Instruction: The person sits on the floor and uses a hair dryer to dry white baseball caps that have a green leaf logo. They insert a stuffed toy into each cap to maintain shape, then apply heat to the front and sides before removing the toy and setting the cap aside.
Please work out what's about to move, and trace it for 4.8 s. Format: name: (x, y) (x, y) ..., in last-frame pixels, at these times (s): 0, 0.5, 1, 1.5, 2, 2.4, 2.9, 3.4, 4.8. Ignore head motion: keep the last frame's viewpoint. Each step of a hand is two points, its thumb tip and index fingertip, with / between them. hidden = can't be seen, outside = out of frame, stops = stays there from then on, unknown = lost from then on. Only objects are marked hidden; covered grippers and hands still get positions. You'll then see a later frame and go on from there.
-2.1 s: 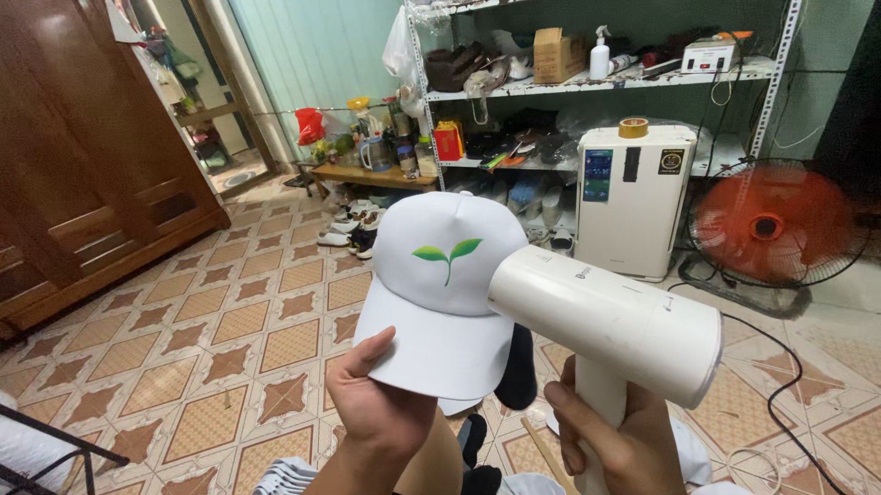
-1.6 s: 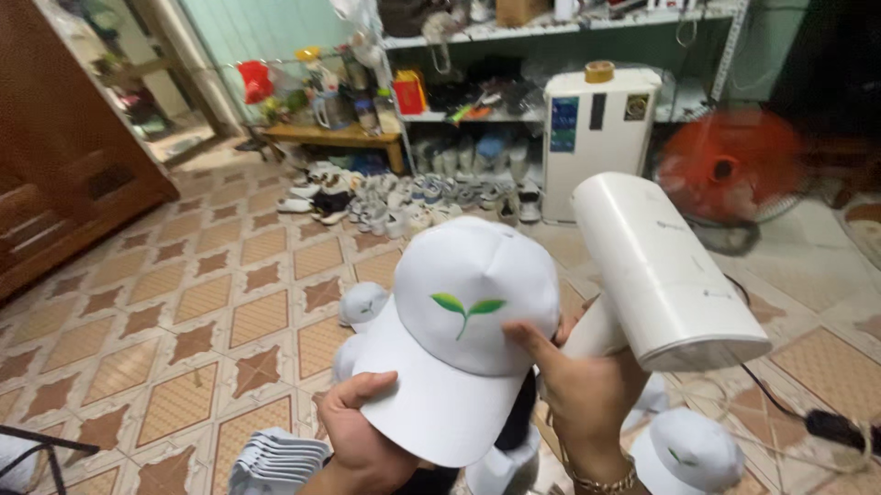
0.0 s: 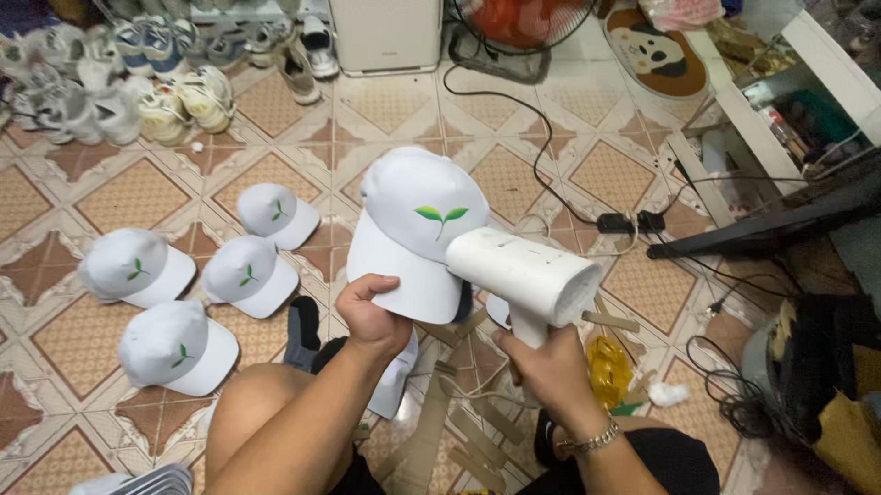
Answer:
white baseball cap with green leaf logo: (418, 231) (407, 236) (412, 233) (414, 217) (421, 238) (420, 247) (433, 258) (433, 246) (434, 247)
white handheld dryer: (523, 278) (514, 273) (529, 267) (536, 265) (554, 256) (560, 257) (594, 252) (526, 273) (529, 273)
watermelon-headed stuffed toy: (464, 302) (464, 294) (465, 285) (466, 275) (467, 303) (454, 317) (442, 329) (397, 230) (397, 237)
left hand: (387, 278)/(400, 245) (380, 285)/(395, 245) (382, 285)/(398, 249) (388, 286)/(407, 247) (380, 289)/(407, 251) (370, 289)/(400, 252) (386, 296)/(409, 257) (412, 322)/(426, 280) (430, 324)/(437, 285)
right hand: (501, 334)/(514, 325) (487, 326)/(502, 316) (495, 325)/(509, 321) (500, 322)/(512, 318) (516, 317)/(531, 309) (527, 322)/(541, 309) (559, 314)/(577, 294) (520, 331)/(528, 297) (516, 332)/(526, 296)

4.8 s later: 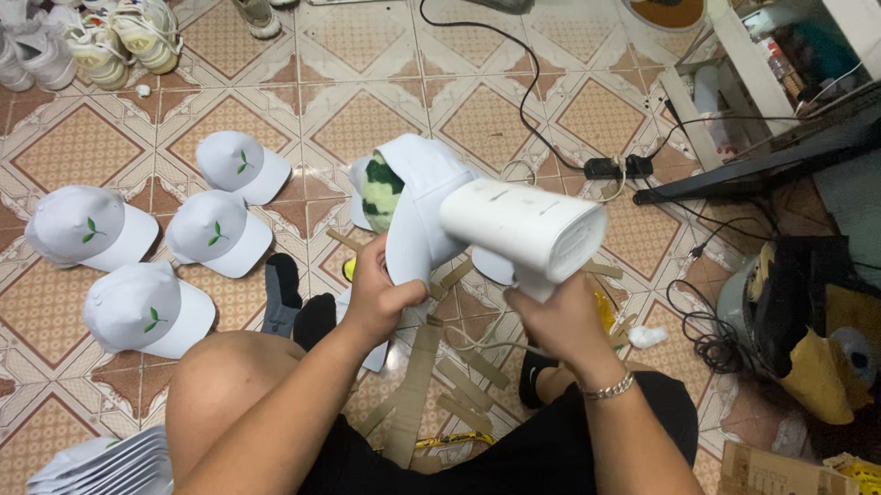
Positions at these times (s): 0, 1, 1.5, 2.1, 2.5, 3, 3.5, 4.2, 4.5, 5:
white baseball cap with green leaf logo: (421, 203) (432, 207) (434, 203) (438, 209) (438, 211) (425, 203) (436, 230) (436, 206) (403, 186) (375, 183)
white handheld dryer: (523, 231) (542, 224) (525, 239) (540, 225) (541, 225) (514, 242) (626, 193) (582, 199) (578, 204) (509, 246)
watermelon-headed stuffed toy: (380, 193) (385, 203) (383, 203) (385, 204) (388, 206) (390, 199) (473, 326) (434, 308) (400, 290) (387, 287)
left hand: (418, 286)/(425, 245) (427, 298)/(440, 245) (433, 305)/(446, 253) (434, 309)/(448, 255) (434, 312)/(448, 261) (426, 300)/(436, 248) (306, 208)/(397, 193) (411, 233)/(422, 226) (308, 187)/(352, 171) (288, 193)/(329, 172)
right hand: (509, 293)/(519, 256) (518, 292)/(533, 257) (518, 298)/(533, 265) (523, 297)/(535, 268) (524, 290)/(535, 272) (511, 298)/(527, 256) (571, 232)/(567, 229) (525, 224)/(521, 229) (522, 244)/(526, 238) (495, 296)/(506, 269)

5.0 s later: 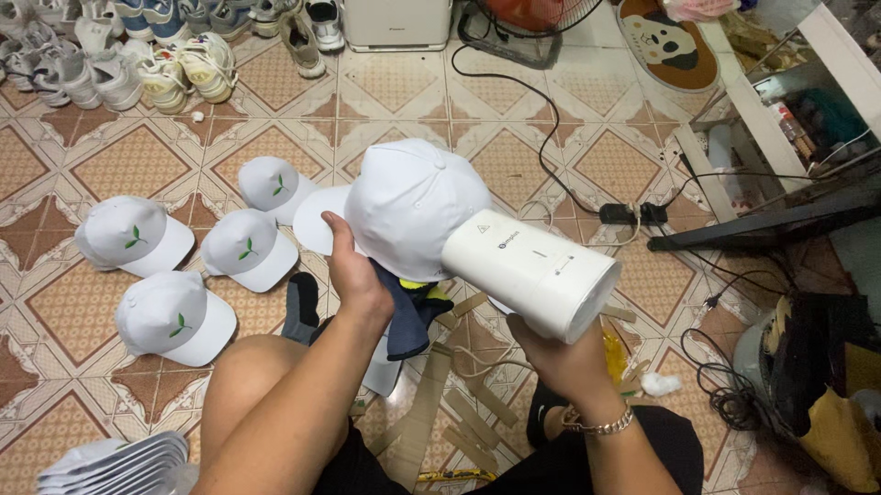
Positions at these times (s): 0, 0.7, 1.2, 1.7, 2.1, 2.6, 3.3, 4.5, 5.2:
white baseball cap with green leaf logo: (406, 209) (409, 210) (405, 211) (407, 212) (410, 216) (415, 216) (410, 220) (406, 220) (467, 255)
white handheld dryer: (530, 275) (526, 282) (507, 296) (533, 275) (518, 278) (521, 262) (522, 261) (531, 253) (612, 231)
watermelon-headed stuffed toy: (409, 308) (413, 312) (402, 312) (406, 315) (418, 310) (435, 302) (433, 302) (436, 297) hidden
left hand: (327, 213)/(364, 197) (328, 215)/(364, 202) (325, 214)/(364, 199) (324, 218)/(361, 202) (334, 225)/(369, 215) (364, 235)/(380, 225) (375, 236)/(389, 223) (386, 236)/(395, 227) (474, 330)/(476, 299)
right hand: (514, 322)/(526, 297) (513, 328)/(520, 303) (511, 335)/(513, 308) (521, 325)/(527, 298) (512, 328)/(514, 302) (509, 309)/(510, 284) (514, 305)/(518, 282) (514, 301)/(517, 272) (575, 244)/(541, 234)

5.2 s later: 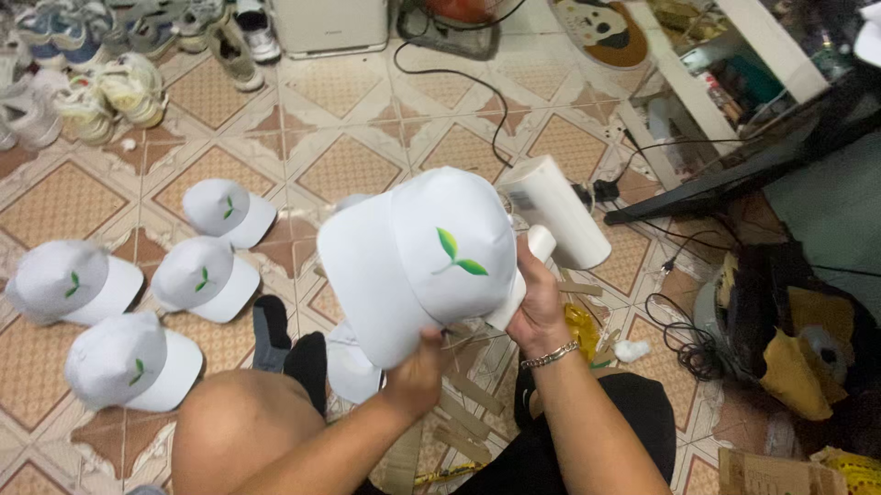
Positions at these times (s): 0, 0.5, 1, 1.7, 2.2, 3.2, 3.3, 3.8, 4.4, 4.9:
white baseball cap with green leaf logo: (420, 261) (458, 303) (402, 222) (416, 197) (416, 201) (432, 209) (423, 204) (462, 258) (412, 244) (420, 253)
white handheld dryer: (555, 220) (593, 211) (545, 237) (500, 252) (509, 246) (519, 243) (503, 257) (561, 227) (522, 246) (513, 258)
watermelon-headed stuffed toy: hidden hidden (345, 235) (355, 209) (357, 208) (370, 212) (368, 218) (413, 235) (356, 226) (372, 233)
left hand: (437, 336)/(436, 303) (395, 332)/(435, 286) (408, 308)/(393, 242) (394, 311)/(412, 259) (394, 313)/(415, 262) (393, 321)/(420, 270) (395, 322)/(420, 269) (445, 359)/(441, 269) (412, 317)/(400, 241) (424, 308)/(404, 247)
right hand: (522, 237)/(490, 231) (549, 254)/(543, 248) (507, 275)/(521, 271) (482, 308)/(496, 279) (490, 306)/(500, 283) (498, 303)/(510, 272) (491, 310)/(504, 282) (508, 272)/(514, 262) (497, 297)/(511, 278) (505, 316)/(515, 283)

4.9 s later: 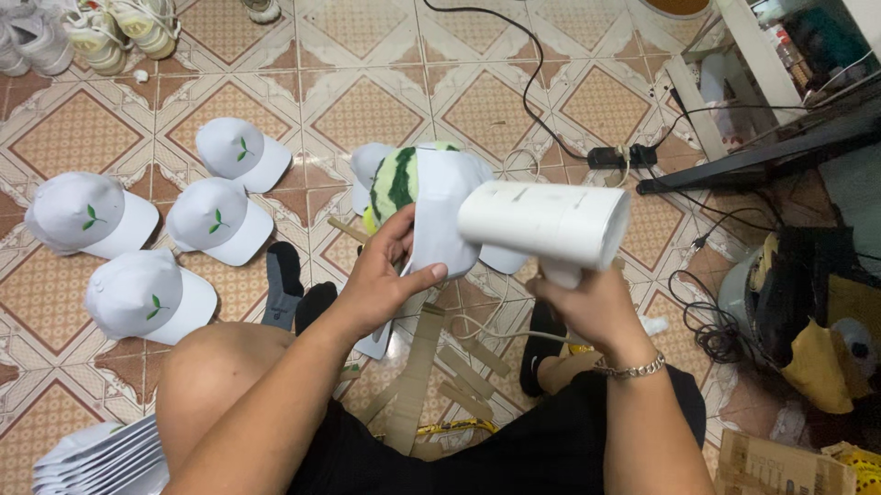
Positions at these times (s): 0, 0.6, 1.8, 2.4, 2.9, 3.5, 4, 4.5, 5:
white baseball cap with green leaf logo: (445, 213) (449, 218) (448, 218) (443, 208) (444, 205) (443, 205) (442, 208) (442, 199) (460, 232)
white handheld dryer: (545, 226) (545, 220) (547, 222) (525, 239) (526, 239) (515, 251) (524, 242) (507, 258) (637, 193)
watermelon-headed stuffed toy: (394, 187) (396, 194) (393, 194) (394, 203) (391, 206) (394, 208) (393, 210) (388, 207) (470, 127)
left hand: (445, 272)/(428, 205) (447, 278)/(436, 208) (448, 282)/(437, 213) (454, 285)/(446, 221) (454, 288)/(449, 224) (454, 294)/(450, 226) (455, 300)/(454, 231) (454, 292)/(451, 225) (399, 239)/(420, 199)
right hand: (530, 286)/(544, 252) (531, 285)/(543, 261) (532, 282)/(545, 249) (523, 294)/(526, 255) (526, 299)/(524, 262) (526, 303)/(523, 264) (534, 296)/(527, 261) (522, 304)/(522, 261) (576, 224)/(573, 227)

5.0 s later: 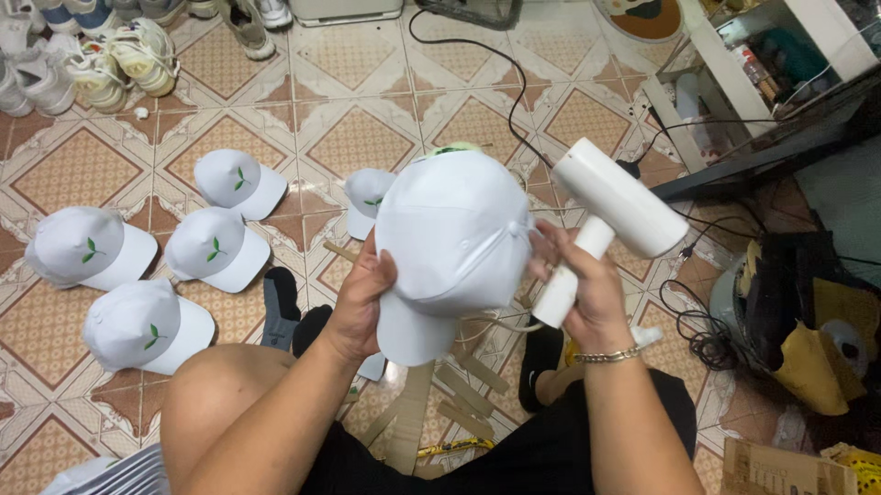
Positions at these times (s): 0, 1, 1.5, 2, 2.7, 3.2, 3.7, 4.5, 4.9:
white baseball cap with green leaf logo: (447, 247) (466, 272) (451, 247) (422, 210) (421, 228) (430, 257) (386, 227) (359, 211) (364, 215)
white handheld dryer: (614, 206) (570, 249) (577, 245) (568, 237) (589, 211) (564, 223) (575, 221) (516, 240) (518, 244)
watermelon-headed stuffed toy: (454, 148) hidden hidden (460, 293) (391, 315) (402, 345) (379, 323) (381, 307) (375, 310)
left hand: (389, 255)/(409, 217) (391, 264)/(440, 222) (340, 254)/(410, 232) (379, 271)/(389, 235) (361, 223)/(383, 203) (408, 281)/(416, 242) (353, 226)/(360, 205) (369, 240)/(351, 216) (362, 232)/(351, 207)
right hand: (559, 237)/(557, 240) (532, 243)/(508, 238) (529, 251)/(513, 243) (503, 262)/(506, 262) (534, 242)/(532, 243) (516, 254)/(515, 256) (545, 260)/(549, 258) (496, 295)/(513, 289) (502, 301)/(516, 289)

